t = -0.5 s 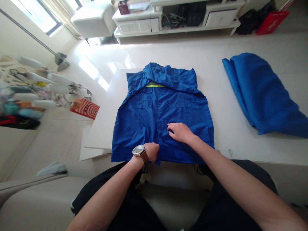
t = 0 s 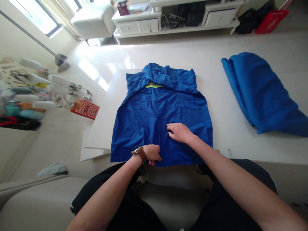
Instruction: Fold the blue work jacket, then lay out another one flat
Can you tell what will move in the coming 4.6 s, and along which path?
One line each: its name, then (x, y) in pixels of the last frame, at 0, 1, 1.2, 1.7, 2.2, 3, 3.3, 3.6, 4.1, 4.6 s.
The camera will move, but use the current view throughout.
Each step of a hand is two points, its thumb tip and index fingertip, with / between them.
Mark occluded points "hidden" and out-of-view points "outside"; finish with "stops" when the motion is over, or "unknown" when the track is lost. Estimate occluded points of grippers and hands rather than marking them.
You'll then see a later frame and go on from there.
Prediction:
left hand: (160, 161)/(154, 163) (157, 134)/(155, 134) (158, 133)/(155, 134) (160, 131)/(160, 132) (159, 134)/(159, 129) (158, 131)/(162, 129) (159, 132)/(162, 130) (159, 133)/(162, 130) (162, 134)/(160, 127) (158, 133)/(159, 126)
right hand: (169, 132)/(166, 131) (168, 137)/(168, 139) (168, 134)/(167, 135) (161, 134)/(164, 134) (166, 131)/(163, 133) (164, 126)/(162, 126) (164, 127)/(162, 128) (165, 127)/(163, 128) (166, 129)/(167, 131) (162, 135)/(159, 129)

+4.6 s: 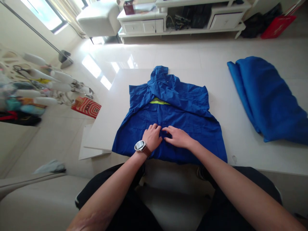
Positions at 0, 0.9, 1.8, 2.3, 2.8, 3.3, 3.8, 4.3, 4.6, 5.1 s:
blue work jacket with reflective stripe: (168, 122) (166, 124) (164, 125) (164, 125) (170, 127) (171, 127) (174, 125) (168, 130) stops
left hand: (161, 136)/(162, 129) (162, 134)/(161, 133) (162, 135)/(162, 132) (161, 136)/(161, 135) (162, 135)/(164, 125) (160, 119)/(159, 115) (140, 91)/(139, 89) (110, 124)/(102, 119) (149, 139)/(145, 124) (164, 134)/(162, 132)
right hand: (165, 139)/(162, 132) (175, 127)/(174, 120) (176, 123)/(178, 114) (171, 132)/(168, 128) outside (198, 134)/(194, 129) (191, 140)/(185, 133) (190, 141)/(184, 135) (190, 141)/(184, 131) (182, 134)/(179, 128)

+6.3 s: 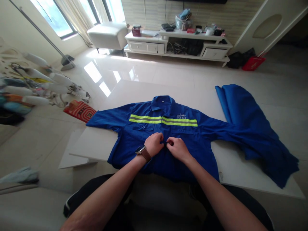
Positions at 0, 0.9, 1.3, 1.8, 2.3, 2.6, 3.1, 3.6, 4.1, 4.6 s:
right hand: (168, 144)/(166, 145) (167, 140)/(166, 141) (170, 141)/(169, 141) (172, 149)/(162, 136) (166, 145)/(166, 141) (168, 143)/(165, 142) (169, 140)/(166, 139) (169, 138)/(166, 139) (168, 139)/(169, 141) (168, 139)/(170, 143)

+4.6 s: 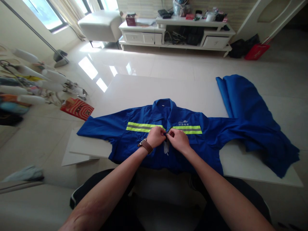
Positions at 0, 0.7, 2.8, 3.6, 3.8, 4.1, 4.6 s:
blue work jacket with reflective stripe: (165, 137) (164, 137) (160, 134) (160, 122) (161, 123) (161, 120) (157, 128)
left hand: (163, 136)/(166, 134) (162, 135)/(164, 132) (157, 124)/(152, 112) (156, 99)/(151, 89) (156, 99)/(151, 89) (154, 101)/(153, 95) (144, 176)/(149, 158)
right hand: (168, 134)/(169, 137) (168, 133)/(166, 133) (170, 130)/(173, 116) (166, 102)/(170, 91) (166, 102)/(170, 91) (169, 106)/(169, 102) (172, 148)/(170, 148)

